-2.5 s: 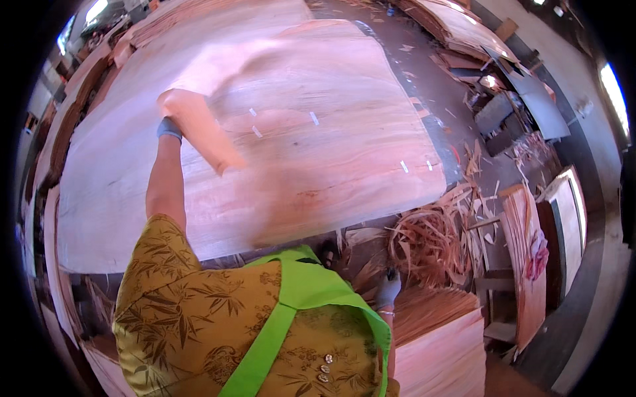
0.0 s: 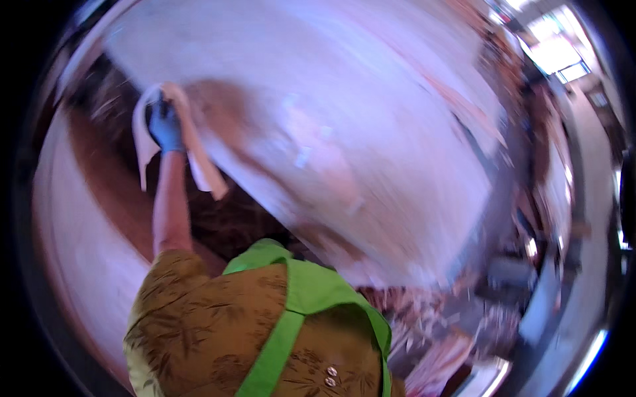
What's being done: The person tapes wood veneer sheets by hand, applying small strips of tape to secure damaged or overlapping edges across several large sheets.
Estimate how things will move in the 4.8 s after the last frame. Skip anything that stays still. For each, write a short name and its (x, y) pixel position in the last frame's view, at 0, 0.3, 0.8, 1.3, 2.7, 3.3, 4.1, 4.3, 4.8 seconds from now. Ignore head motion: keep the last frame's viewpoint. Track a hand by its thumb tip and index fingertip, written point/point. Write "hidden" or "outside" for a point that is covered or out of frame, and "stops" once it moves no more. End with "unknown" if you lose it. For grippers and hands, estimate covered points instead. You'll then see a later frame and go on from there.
curved wood veneer strip: (177, 104) (256, 50) (346, 91) (303, 163) (403, 157) (448, 163) stops
long white tape strip: hidden hidden hidden hidden hidden (487, 272) (478, 291) (470, 280) (454, 256)
small dark knife: hidden hidden hidden (424, 325) hidden hidden (503, 279) (500, 266) (457, 269)
left hand: (164, 102)/(163, 93) (312, 82)/(321, 71) (368, 157)/(369, 150) (403, 253)/(406, 240) (478, 256)/(481, 247) (479, 262)/(480, 263) (458, 300)/(456, 298) (442, 289)/(440, 287) (427, 268)/(417, 267)
right hand: (391, 300)/(385, 293) (380, 313)/(375, 312) (365, 346)/(359, 344) (428, 323)/(427, 321) (462, 250)/(460, 247) (511, 297)/(510, 300) (499, 283)/(498, 285) (498, 267)/(496, 266) (457, 267)/(452, 268)

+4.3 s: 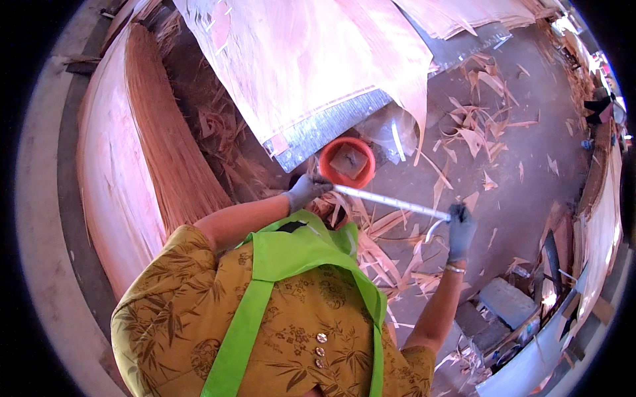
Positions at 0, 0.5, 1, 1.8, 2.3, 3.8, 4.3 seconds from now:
long white tape strip: (389, 201) (385, 163) (306, 180) (235, 147) hidden (183, 50) (215, 45)
small dark knife: (461, 212) (371, 172) (370, 164) (287, 116) (192, 104) (184, 52) (216, 47)
left hand: (331, 186)/(332, 184) (340, 165)/(329, 160) (268, 192)/(264, 191) (257, 107)/(261, 114) (188, 141)/(199, 135) (162, 49)/(166, 45) (190, 47)/(196, 33)
right hand: (457, 211)/(454, 209) (371, 168)/(364, 168) (367, 163)/(364, 162) (278, 112)/(277, 102) (181, 100)/(185, 103) (181, 54)/(183, 57) (216, 41)/(217, 44)

